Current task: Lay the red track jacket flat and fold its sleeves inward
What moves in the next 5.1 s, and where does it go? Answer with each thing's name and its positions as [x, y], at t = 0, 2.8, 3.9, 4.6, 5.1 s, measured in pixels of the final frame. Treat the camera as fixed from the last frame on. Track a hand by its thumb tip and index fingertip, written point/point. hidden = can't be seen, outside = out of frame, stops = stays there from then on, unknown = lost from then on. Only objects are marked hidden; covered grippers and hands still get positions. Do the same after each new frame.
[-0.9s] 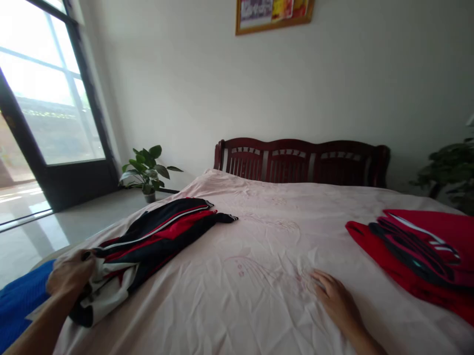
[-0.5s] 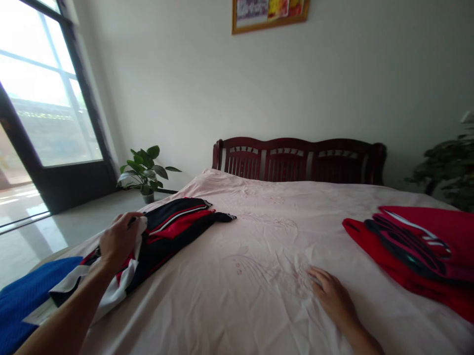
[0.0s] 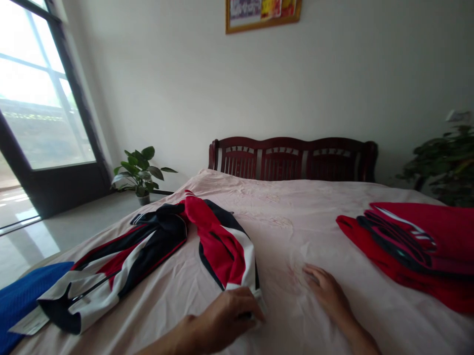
red track jacket with navy sleeves and round blue badge: [221, 247] [295, 260] [293, 288] [293, 291] [303, 299]
left hand: [258, 322]/[266, 323] [233, 277]/[231, 293] [218, 283]/[219, 280] [216, 268]/[216, 259] unknown

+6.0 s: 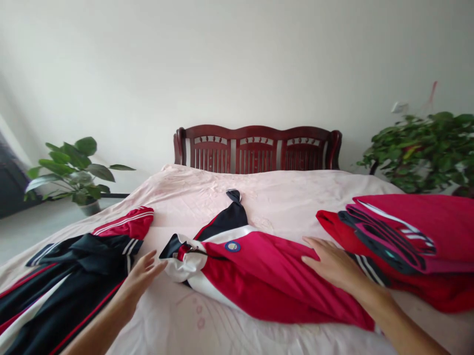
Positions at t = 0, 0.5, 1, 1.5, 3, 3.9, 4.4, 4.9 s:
red track jacket with navy sleeves and round blue badge: [270, 276] [275, 260] [258, 257] [263, 268] [259, 286] [246, 274] [260, 288] [272, 306]
left hand: [166, 257]/[157, 251] [172, 257]/[170, 245] [168, 277]/[169, 272] [155, 280]/[144, 299] [150, 312]/[140, 328] [206, 331]/[217, 296] unknown
right hand: [304, 256]/[301, 240] [308, 205]/[305, 202] [352, 320]/[317, 294] [353, 262]/[344, 265] outside [306, 250]/[308, 240] [389, 319]/[374, 303] [382, 285]/[365, 280]

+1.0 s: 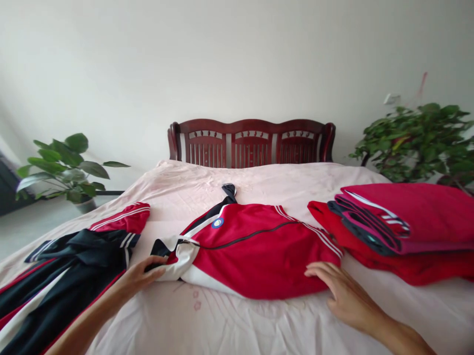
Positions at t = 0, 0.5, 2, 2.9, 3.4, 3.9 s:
red track jacket with navy sleeves and round blue badge: [252, 247] [255, 255] [251, 272] [240, 262] [253, 275] [263, 289]
left hand: [166, 267]/[166, 262] [152, 269]/[142, 286] [149, 298]/[140, 313] [202, 313]/[213, 282] unknown
right hand: [335, 298]/[305, 277] [336, 247]/[328, 250] outside/[361, 347] [296, 239]/[299, 230] [366, 295]/[354, 282] [362, 267]/[349, 263]

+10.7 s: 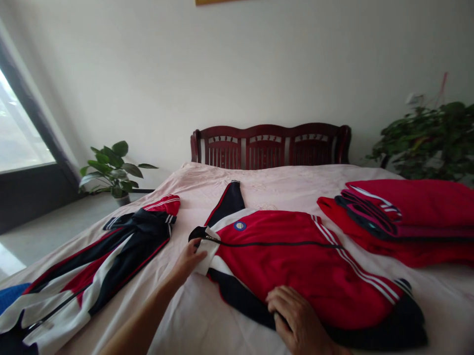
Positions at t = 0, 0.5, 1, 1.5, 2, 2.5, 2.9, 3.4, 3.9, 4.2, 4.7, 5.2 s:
red track jacket with navy sleeves and round blue badge: [276, 256] [274, 257] [277, 255] [271, 247] [268, 251] [268, 258] [271, 266] [276, 269] [277, 264] stops
left hand: [206, 250]/[201, 239] [192, 263]/[198, 248] [210, 289]/[224, 274] [209, 265]/[209, 267] [219, 279]/[224, 273] [212, 304]/[212, 289] [207, 311]/[213, 310] [237, 242]/[238, 245] [236, 252]/[240, 240] stops
right hand: [280, 312]/[271, 316] [406, 326]/[373, 294] [437, 335]/[423, 329] [356, 229]/[354, 218] [378, 270]/[372, 271] [401, 290]/[392, 285] [396, 296]/[386, 293] [340, 273]/[326, 268] [329, 237]/[321, 240] [289, 223]/[285, 217] [297, 215]/[298, 215] [298, 217]/[299, 213]

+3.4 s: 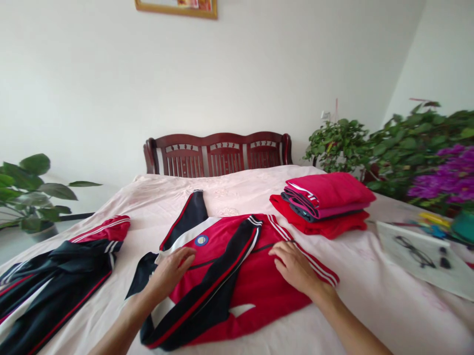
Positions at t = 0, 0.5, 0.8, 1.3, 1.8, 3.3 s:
red track jacket with navy sleeves and round blue badge: [233, 271] [236, 266] [238, 264] [238, 263] [237, 264] [235, 272]
left hand: [192, 255]/[195, 257] [197, 265]/[201, 251] [197, 266]/[201, 252] [198, 268]/[201, 253] [198, 265]/[202, 250] [179, 344]/[203, 314]
right hand: [284, 259]/[275, 257] [276, 229]/[272, 233] [246, 223]/[244, 218] [254, 214]/[255, 214] [253, 216]/[254, 212] [283, 238]/[274, 235]

